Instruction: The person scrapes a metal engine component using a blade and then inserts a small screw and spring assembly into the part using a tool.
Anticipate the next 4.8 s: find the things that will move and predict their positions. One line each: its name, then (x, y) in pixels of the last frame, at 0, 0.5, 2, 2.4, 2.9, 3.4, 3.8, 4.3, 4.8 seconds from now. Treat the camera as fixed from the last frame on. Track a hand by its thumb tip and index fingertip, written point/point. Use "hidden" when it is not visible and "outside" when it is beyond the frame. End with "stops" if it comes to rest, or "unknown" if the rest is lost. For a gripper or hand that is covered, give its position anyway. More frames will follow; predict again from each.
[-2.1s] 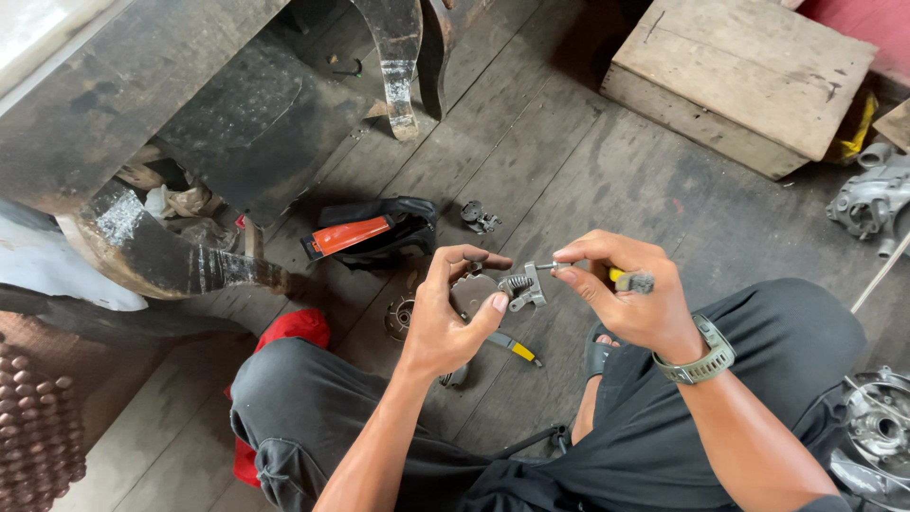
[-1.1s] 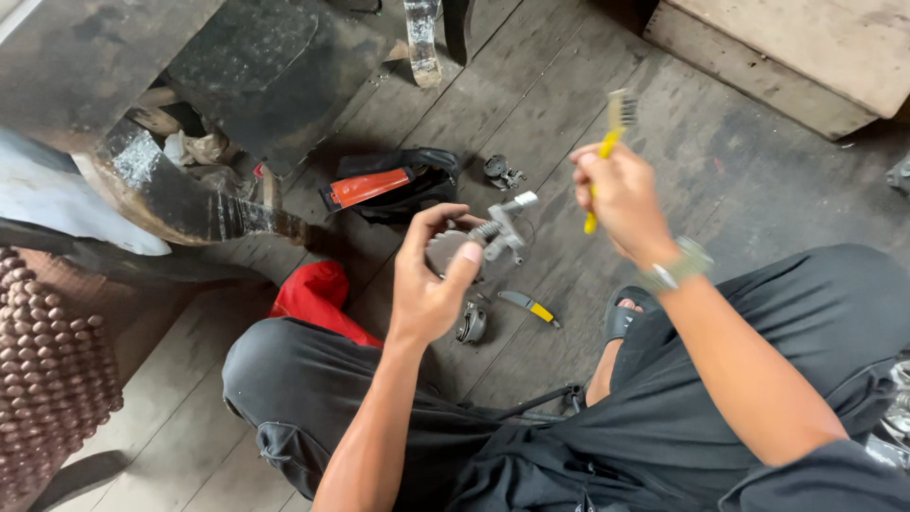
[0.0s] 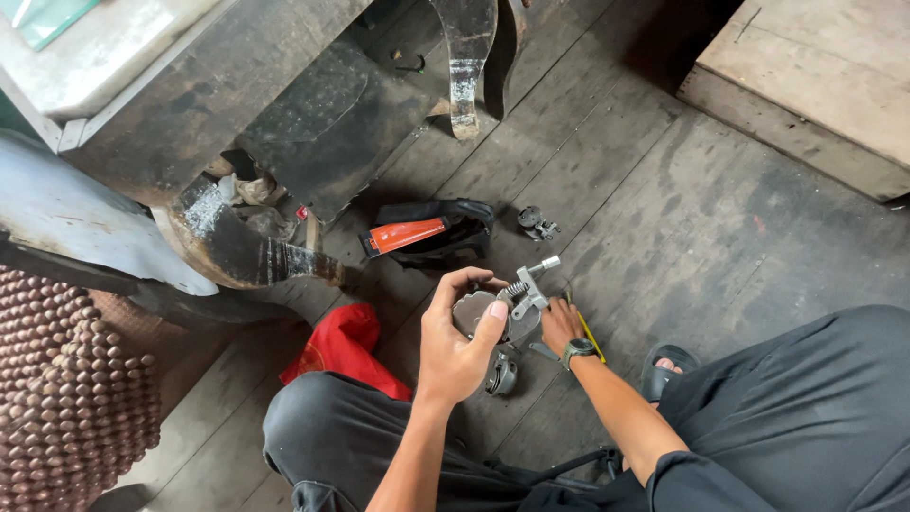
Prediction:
round metal engine part with spring and screw: (498, 309) (501, 309) (550, 311) (551, 312) (551, 303) (539, 294) (532, 293) (540, 289) (547, 297)
small silver wrench: (567, 293) (572, 317) (671, 316) (665, 317) (681, 269) (752, 266) (669, 333) (658, 341) (717, 287)
left hand: (500, 306)/(490, 275) (506, 307)/(495, 278) (563, 313)/(549, 271) (568, 315)/(543, 263) (559, 299)/(540, 256) (543, 289)/(525, 251) (541, 285)/(517, 248) (554, 282)/(528, 249) (563, 296)/(530, 251)
right hand: (546, 331)/(548, 316) (547, 290)/(550, 291) (639, 304)/(638, 286) (635, 301)/(629, 288) (652, 265)/(629, 286) (716, 262)/(687, 267) (638, 315)/(629, 303) (637, 316)/(621, 297) (666, 283)/(650, 273)

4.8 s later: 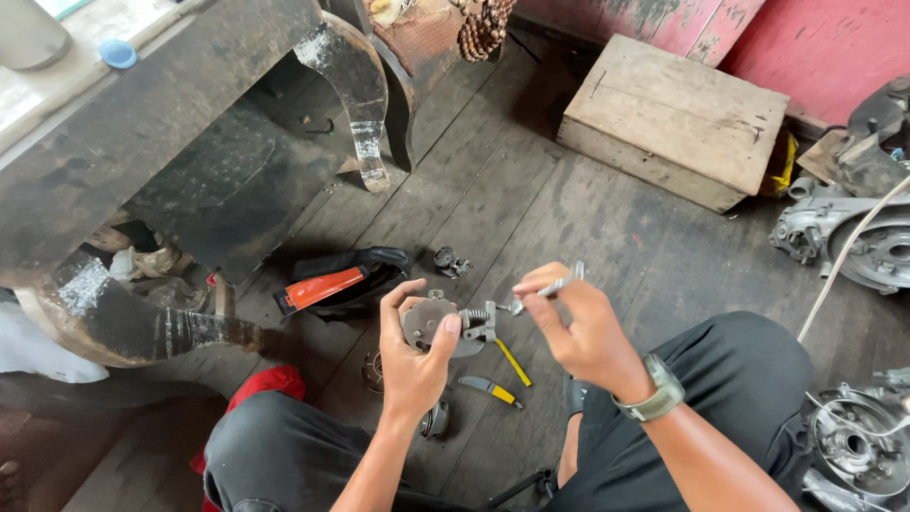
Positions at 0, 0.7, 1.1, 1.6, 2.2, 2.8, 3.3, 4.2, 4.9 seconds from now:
small silver wrench: (549, 289) (582, 281) (541, 323) (534, 327) (546, 297) (572, 290) (529, 319) (541, 276) (531, 322)
right hand: (529, 295)/(518, 288) (559, 279)/(541, 280) (520, 319)/(507, 303) (519, 319)/(508, 307) (527, 301)/(516, 297) (549, 293)/(531, 283) (512, 319)/(507, 302) (529, 279)/(518, 306) (514, 319)/(507, 305)

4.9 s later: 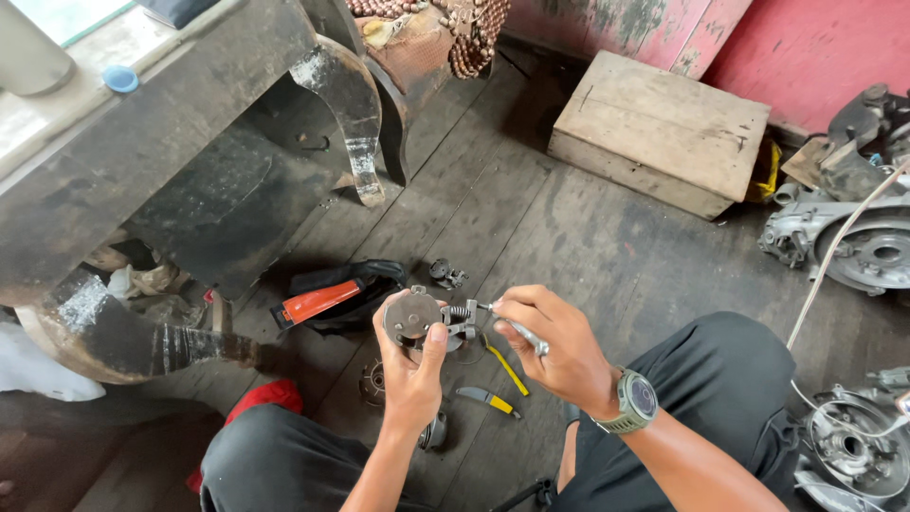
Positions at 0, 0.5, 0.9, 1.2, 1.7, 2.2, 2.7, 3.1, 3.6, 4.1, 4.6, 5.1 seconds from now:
small silver wrench: (520, 329) (493, 353) (543, 270) (564, 305) (508, 343) (531, 292) (524, 331) (517, 343) (517, 343) (517, 335) (538, 289) (551, 300)
left hand: (438, 328)/(409, 295) (436, 324)/(401, 291) (445, 331)/(406, 284) (426, 324)/(393, 286) (427, 326)/(394, 291) (448, 336)/(410, 292) (450, 334)/(410, 299) (452, 333)/(412, 301) (454, 334)/(411, 300) (450, 332)/(411, 302) (466, 343)/(410, 297) (455, 334)/(410, 300)
right hand: (504, 326)/(497, 312) (482, 334)/(482, 318) (528, 278)/(514, 287) (535, 303)/(525, 295) (495, 331)/(489, 321) (522, 289)/(503, 318) (509, 329)/(500, 323) (502, 336)/(492, 321) (500, 335)/(492, 319) (498, 331)/(485, 306) (516, 301)/(506, 290) (522, 307)/(517, 296)

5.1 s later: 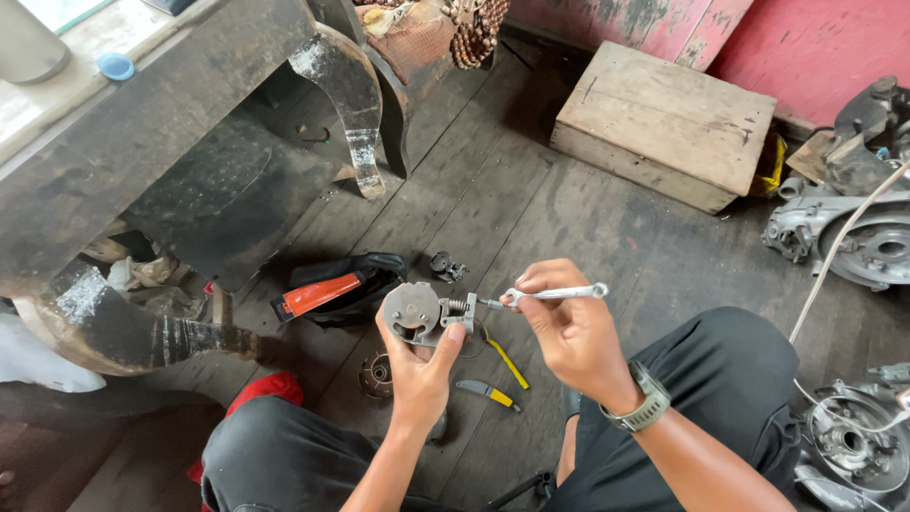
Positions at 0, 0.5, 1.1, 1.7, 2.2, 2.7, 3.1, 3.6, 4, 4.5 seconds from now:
small silver wrench: (555, 294) (545, 313) (540, 304) (589, 285) (525, 345) (531, 315) (558, 277) (527, 336) (528, 291) (522, 339)
left hand: (456, 328)/(411, 293) (460, 330)/(404, 292) (463, 331)/(404, 289) (455, 326)/(388, 284) (469, 331)/(394, 287) (473, 338)/(397, 288) (454, 332)/(388, 283) (463, 331)/(395, 285) (462, 337)/(399, 288) (456, 326)/(392, 287)
right hand: (525, 301)/(520, 290) (517, 313)/(519, 300) (511, 308)/(507, 304) (558, 282)/(545, 281) (496, 334)/(491, 321) (504, 313)/(494, 307) (532, 285)/(512, 294) (497, 329)/(491, 314) (514, 298)/(496, 321) (496, 332)/(490, 315)

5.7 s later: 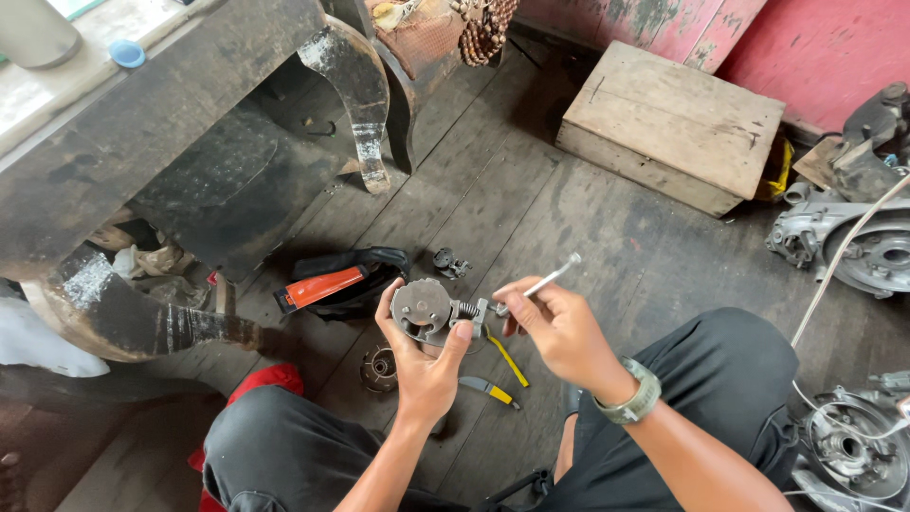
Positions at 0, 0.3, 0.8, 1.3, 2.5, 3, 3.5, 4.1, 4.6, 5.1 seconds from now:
small silver wrench: (540, 283) (534, 283) (533, 323) (513, 346) (576, 277) (517, 333) (540, 306) (558, 270) (528, 319) (538, 302)
right hand: (511, 297)/(497, 303) (514, 290)/(500, 309) (505, 319)/(497, 303) (490, 321)/(493, 305) (540, 282)/(521, 283) (497, 320)/(495, 305) (508, 310)/(505, 297) (536, 277)/(518, 290) (499, 314)/(494, 304) (507, 311)/(496, 304)

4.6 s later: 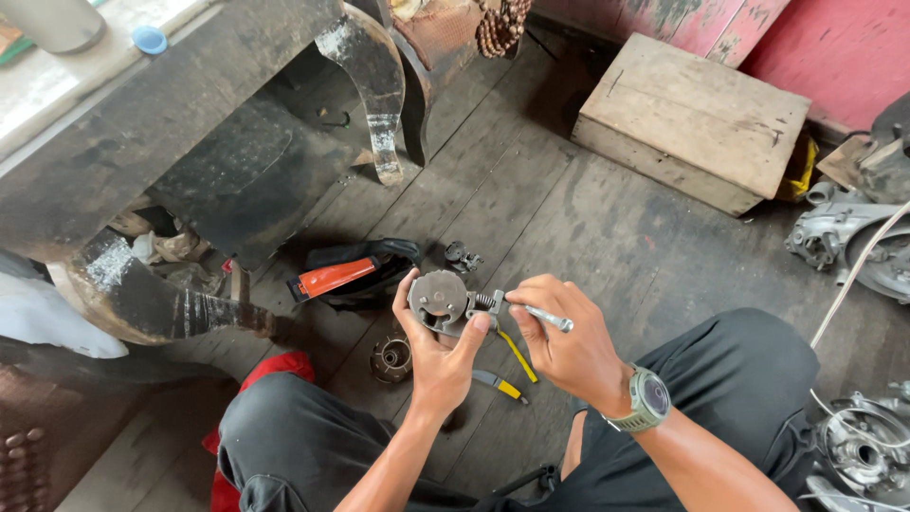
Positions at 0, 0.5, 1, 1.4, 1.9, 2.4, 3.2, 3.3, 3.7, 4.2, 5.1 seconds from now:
small silver wrench: (542, 314) (553, 297) (557, 283) (560, 284) (555, 282) (557, 302) (556, 290) (553, 298) (557, 281) (578, 282) (548, 283)
left hand: (486, 322)/(418, 277) (482, 319)/(417, 275) (478, 317)/(415, 273) (480, 318)/(416, 271) (480, 321)/(416, 272) (477, 318)/(412, 272) (479, 316)/(414, 274) (474, 315)/(412, 275) (482, 316)/(414, 269) (457, 309)/(412, 270) (456, 315)/(416, 273)
right hand: (513, 308)/(508, 298) (521, 305)/(510, 298) (527, 295)/(517, 296) (530, 297)/(524, 298) (530, 290)/(518, 308) (527, 301)/(522, 292) (526, 297)/(517, 294) (524, 300)/(518, 294) (530, 292)/(514, 295) (554, 281)/(537, 281) (529, 288)/(511, 309)

